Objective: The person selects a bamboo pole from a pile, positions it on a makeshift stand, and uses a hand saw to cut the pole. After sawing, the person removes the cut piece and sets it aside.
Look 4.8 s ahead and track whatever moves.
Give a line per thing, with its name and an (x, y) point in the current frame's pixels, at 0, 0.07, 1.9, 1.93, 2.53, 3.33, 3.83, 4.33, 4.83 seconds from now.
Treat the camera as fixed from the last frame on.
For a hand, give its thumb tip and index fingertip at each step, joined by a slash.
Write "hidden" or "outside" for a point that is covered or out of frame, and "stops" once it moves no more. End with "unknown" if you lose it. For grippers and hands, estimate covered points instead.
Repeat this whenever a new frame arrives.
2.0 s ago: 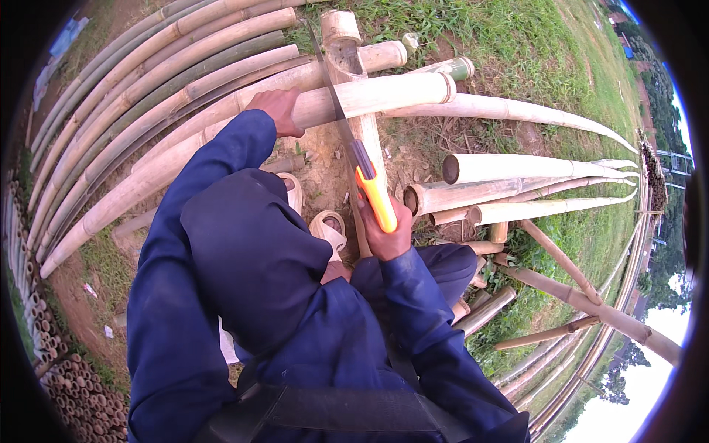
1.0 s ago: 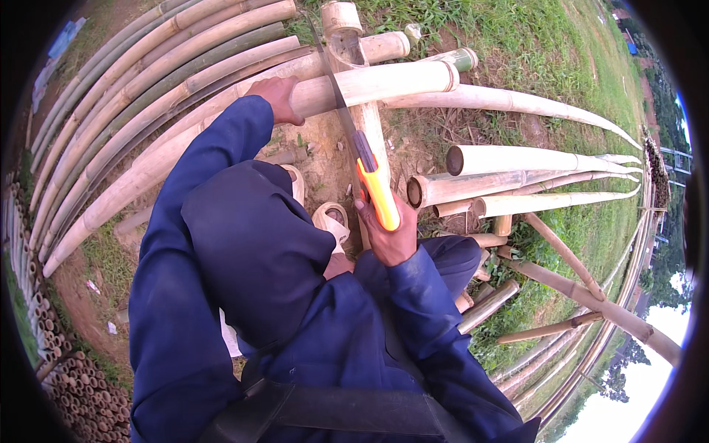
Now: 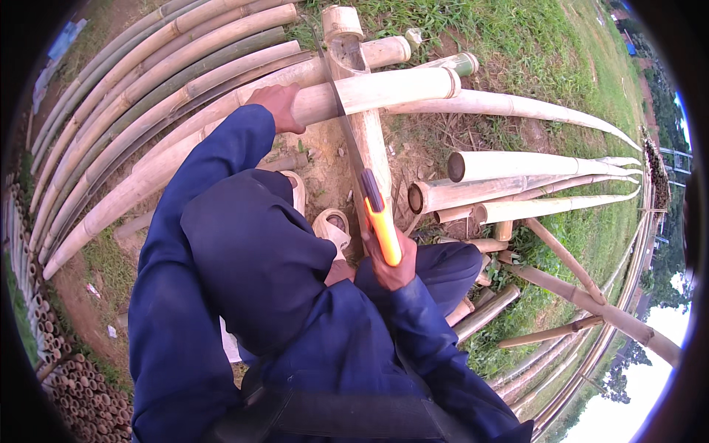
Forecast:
hand saw with orange handle: (367, 177) (374, 198) (367, 174) (373, 190) (360, 145) stops
right hand: (367, 231)/(371, 222) (374, 256)/(378, 246) (366, 234)/(373, 224) (368, 250)/(377, 239) (356, 200)/(360, 190) stops

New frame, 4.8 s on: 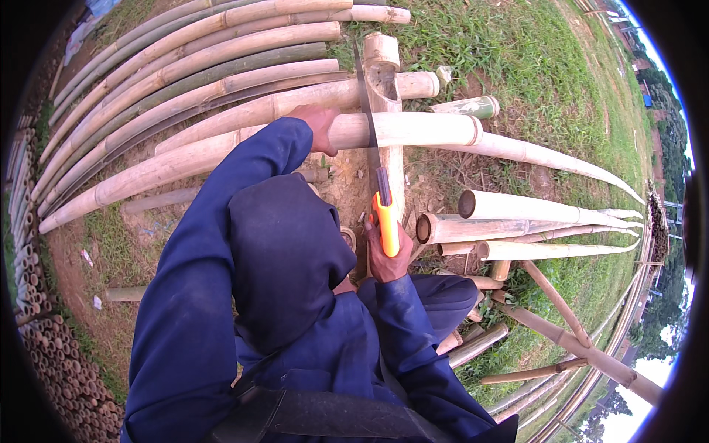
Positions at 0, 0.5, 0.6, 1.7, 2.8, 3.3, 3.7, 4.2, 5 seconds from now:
hand saw with orange handle: (381, 175) (384, 174) (381, 172) (377, 183) (375, 165) (390, 240) (387, 234) (390, 243) (384, 162)
long pale bamboo pole: (208, 152) (212, 150) (210, 150) (220, 143) (231, 144) (230, 137) (226, 137) (223, 135) (227, 130)
left hand: (331, 153)/(331, 118) (331, 152)/(333, 114) (328, 153)/(330, 115) (325, 151)/(326, 119) (334, 153)/(339, 106) (322, 141)/(325, 111) (320, 144)/(326, 110) (322, 145)/(324, 112) (324, 136)/(326, 105)
right hand: (368, 224)/(374, 219) (368, 226)/(377, 218) (368, 224)/(376, 220) (366, 236)/(371, 229) (368, 211)/(373, 200) (385, 292)/(391, 284) (379, 287)/(387, 276) (380, 299)/(388, 289) (377, 213)/(381, 205)

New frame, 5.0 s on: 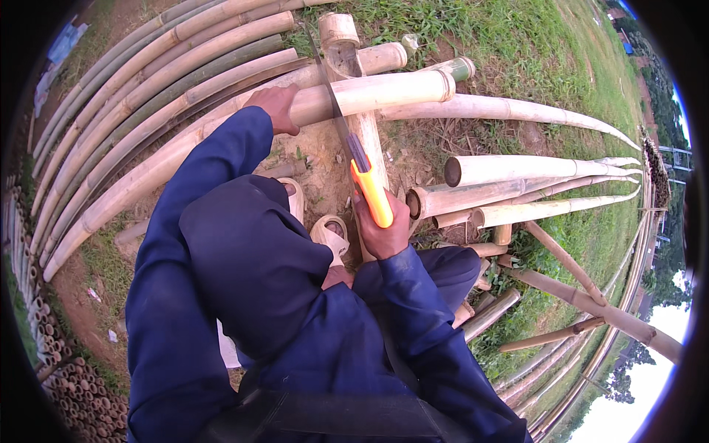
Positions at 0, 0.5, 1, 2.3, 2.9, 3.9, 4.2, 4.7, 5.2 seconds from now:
hand saw with orange handle: (353, 144) (354, 152) (350, 159) (378, 236) (376, 219) (371, 217) (359, 181) (358, 176) (350, 154)
right hand: (356, 199)/(359, 189) (356, 207)/(360, 201) (352, 216)/(354, 206) (380, 288)/(386, 279) (380, 272)/(386, 262) (375, 277)/(380, 264) (355, 243)/(361, 232) (355, 236)/(361, 227) (347, 212)/(354, 204)

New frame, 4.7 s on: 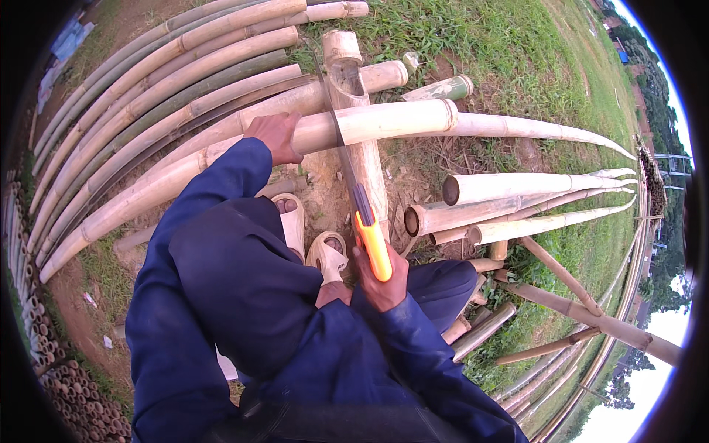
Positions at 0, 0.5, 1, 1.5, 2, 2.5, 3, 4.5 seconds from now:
hand saw with orange handle: (359, 192) (352, 170) (350, 167) (346, 159) (350, 185) (353, 180) (381, 273) (373, 243)
right hand: (356, 251)/(361, 242) (349, 228)/(355, 220) (347, 226)/(352, 219) (344, 212)/(353, 212) (346, 237)/(351, 222) (348, 228)/(355, 224) (382, 328)/(387, 324) (377, 296)/(379, 288)

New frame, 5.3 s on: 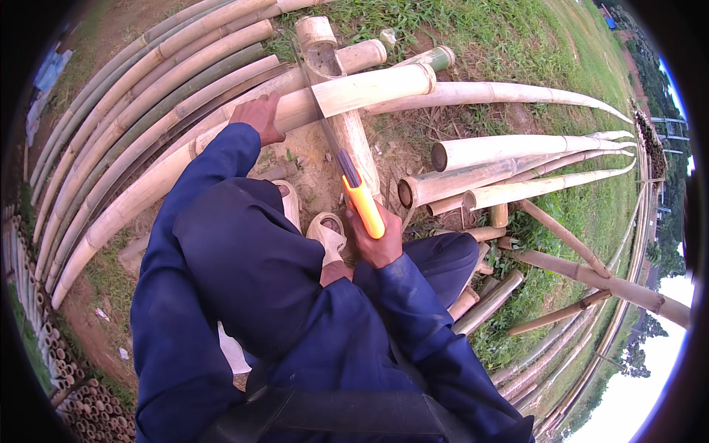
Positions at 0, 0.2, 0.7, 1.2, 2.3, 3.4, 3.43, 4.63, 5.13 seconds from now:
hand saw with orange handle: (343, 158) (369, 220) (367, 220) (362, 210) (337, 138) (343, 141) (346, 139) (358, 180) (352, 184)
long pale bamboo pole: (183, 157) (183, 156) (178, 153) (169, 157) (175, 163) (172, 177) (169, 179) (164, 201) (162, 209)
left hand: (280, 135)/(273, 103) (277, 134)/(270, 103) (273, 134)/(266, 104) (268, 135)/(264, 98) (282, 140)/(275, 105) (282, 149)/(283, 113) (281, 151)/(283, 115) (276, 167)/(287, 130) (275, 172)/(283, 139)
right hand: (352, 222)/(356, 210) (378, 276)/(380, 261) (376, 273)/(378, 260) (369, 265)/(372, 251) (341, 200)/(347, 190) (348, 196)/(353, 190) (351, 201)/(356, 193) (368, 244)/(372, 228) (363, 238)/(368, 232)

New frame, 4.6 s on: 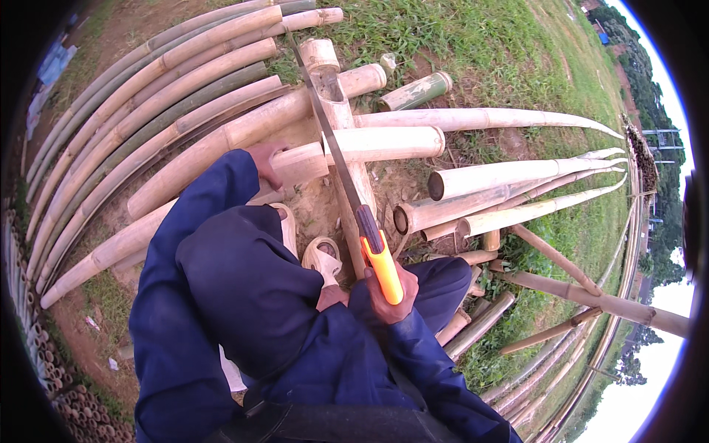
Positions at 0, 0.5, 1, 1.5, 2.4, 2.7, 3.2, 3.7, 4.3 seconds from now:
hand saw with orange handle: (359, 208) (352, 211) (351, 216) (350, 199) (366, 237) (366, 236) (349, 195) (484, 258) (466, 326)
long pale bamboo pole: (164, 217) (161, 224) (171, 215) (175, 205) (171, 219) (168, 217) (172, 219) (187, 195) (134, 247)
left hand: (276, 190)/(288, 153) (275, 194)/(284, 162) (277, 190)/(279, 145) (278, 182)/(276, 146) (279, 194)/(280, 155) (275, 193)/(277, 152) (279, 195)/(279, 153) (268, 180)/(267, 141) (272, 161)/(270, 126)
right hand: (367, 270)/(371, 255) (362, 264)/(367, 258) (363, 263)/(367, 260) (359, 254)/(365, 253) (372, 277)/(373, 262) (372, 278)/(374, 269) (362, 256)/(365, 249) (460, 312)/(467, 302) (435, 345)/(441, 346)

